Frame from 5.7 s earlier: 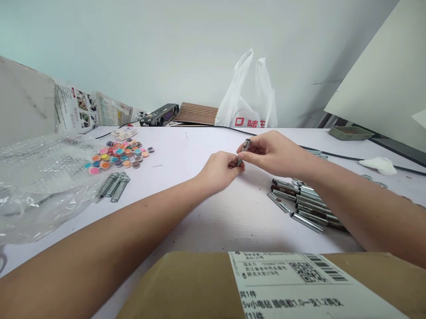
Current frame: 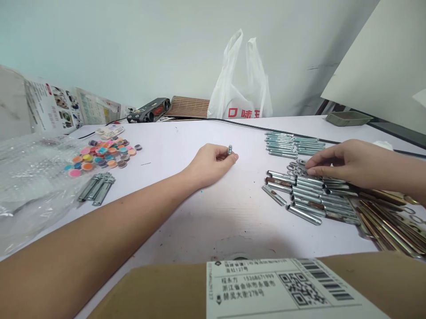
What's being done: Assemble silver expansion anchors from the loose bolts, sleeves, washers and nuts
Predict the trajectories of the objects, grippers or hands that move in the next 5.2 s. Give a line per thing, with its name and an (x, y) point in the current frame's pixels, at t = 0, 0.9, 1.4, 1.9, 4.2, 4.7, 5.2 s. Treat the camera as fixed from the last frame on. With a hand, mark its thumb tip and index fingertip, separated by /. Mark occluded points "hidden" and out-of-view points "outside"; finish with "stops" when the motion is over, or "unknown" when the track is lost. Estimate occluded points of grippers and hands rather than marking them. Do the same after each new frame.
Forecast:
silver washer: hidden hidden (312, 173) hidden (229, 153) stops

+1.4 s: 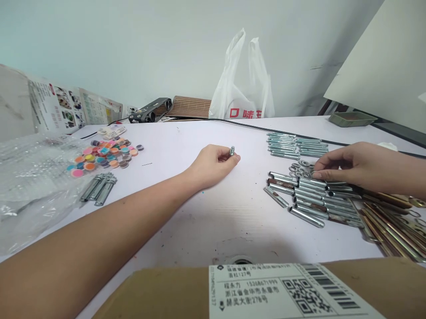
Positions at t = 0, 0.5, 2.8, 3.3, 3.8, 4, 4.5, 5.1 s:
silver washer: (314, 174) hidden (230, 153) (230, 154) (230, 154) (228, 156) hidden hidden

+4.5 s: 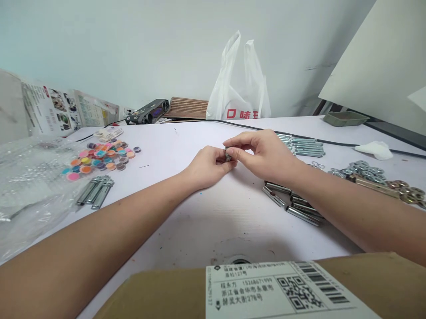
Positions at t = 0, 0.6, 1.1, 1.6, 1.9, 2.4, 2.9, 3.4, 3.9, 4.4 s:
silver anchor bolt: (228, 158) (227, 157) (226, 156) (226, 154) (227, 156) (226, 155) (229, 155) (198, 156) (121, 178) (109, 188)
silver anchor sleeve: hidden hidden (226, 160) (225, 157) (226, 159) (225, 158) (228, 159) (196, 163) (119, 182) (106, 191)
silver washer: hidden hidden (228, 156) (227, 154) (229, 156) (227, 156) (231, 155) (201, 152) (126, 176) (115, 187)
silver hex nut: (228, 154) (228, 153) (227, 152) (226, 150) (227, 152) (227, 152) (231, 152) (202, 148) (127, 172) (116, 186)
left hand: (238, 162)/(228, 171) (237, 162)/(226, 171) (237, 163)/(232, 170) (236, 163)/(232, 170) (237, 164)/(234, 170) (237, 163)/(235, 168) (238, 166)/(238, 169) (213, 159)/(190, 173) (136, 186)/(102, 210) (120, 193)/(88, 211)
right hand: (232, 153)/(222, 151) (229, 152)/(224, 152) (233, 145)/(229, 145) (230, 147)/(225, 144) (233, 145)/(230, 148) (233, 145)/(238, 159) (244, 137)/(272, 155) (255, 127)/(287, 145) (286, 115)/(316, 135) (284, 118)/(305, 139)

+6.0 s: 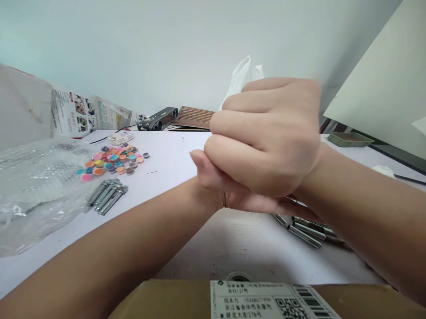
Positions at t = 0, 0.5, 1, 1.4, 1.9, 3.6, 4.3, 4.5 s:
silver anchor sleeve: hidden hidden hidden hidden hidden (262, 188) (238, 177) (234, 181)
right hand: (220, 143)/(237, 148) (294, 163)/(338, 170) (317, 202)/(331, 200) (354, 186)/(358, 184) (313, 179)/(313, 175) (261, 196)/(273, 199) (236, 180)/(231, 187) (229, 187)/(229, 191)

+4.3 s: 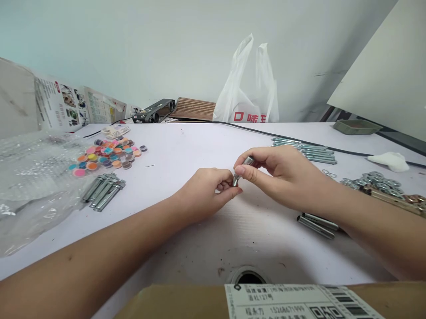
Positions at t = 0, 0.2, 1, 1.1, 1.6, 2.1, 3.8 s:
silver anchor bolt: (235, 182) (235, 182) (225, 169) (224, 169) (225, 170) (232, 176) (224, 174)
silver anchor sleeve: (244, 166) (240, 170) (223, 175) (223, 175) (224, 174) (230, 179) (224, 179)
silver washer: hidden hidden hidden hidden (295, 179) (255, 163) (225, 173)
left hand: (240, 190)/(230, 194) (241, 188)/(232, 193) (228, 184)/(222, 186) (228, 184)/(221, 185) (229, 179)/(223, 183) (232, 186)/(229, 187) (228, 186)/(217, 188)
right hand: (243, 168)/(237, 177) (235, 176)/(234, 181) (296, 162)/(310, 165) (297, 168)/(313, 172) (294, 170)/(314, 181) (258, 160)/(276, 175) (320, 165)/(330, 167)

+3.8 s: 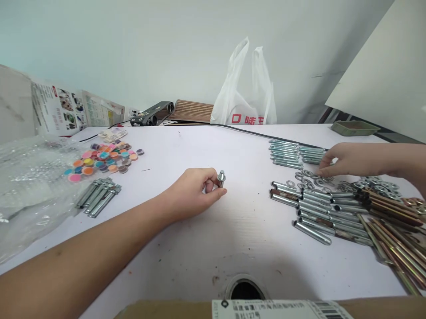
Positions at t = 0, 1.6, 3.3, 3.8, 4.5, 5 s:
silver spring washer: (317, 174) hidden (223, 179) (223, 178) (225, 179) (226, 179)
silver hex nut: hidden hidden hidden hidden (242, 175) (227, 177)

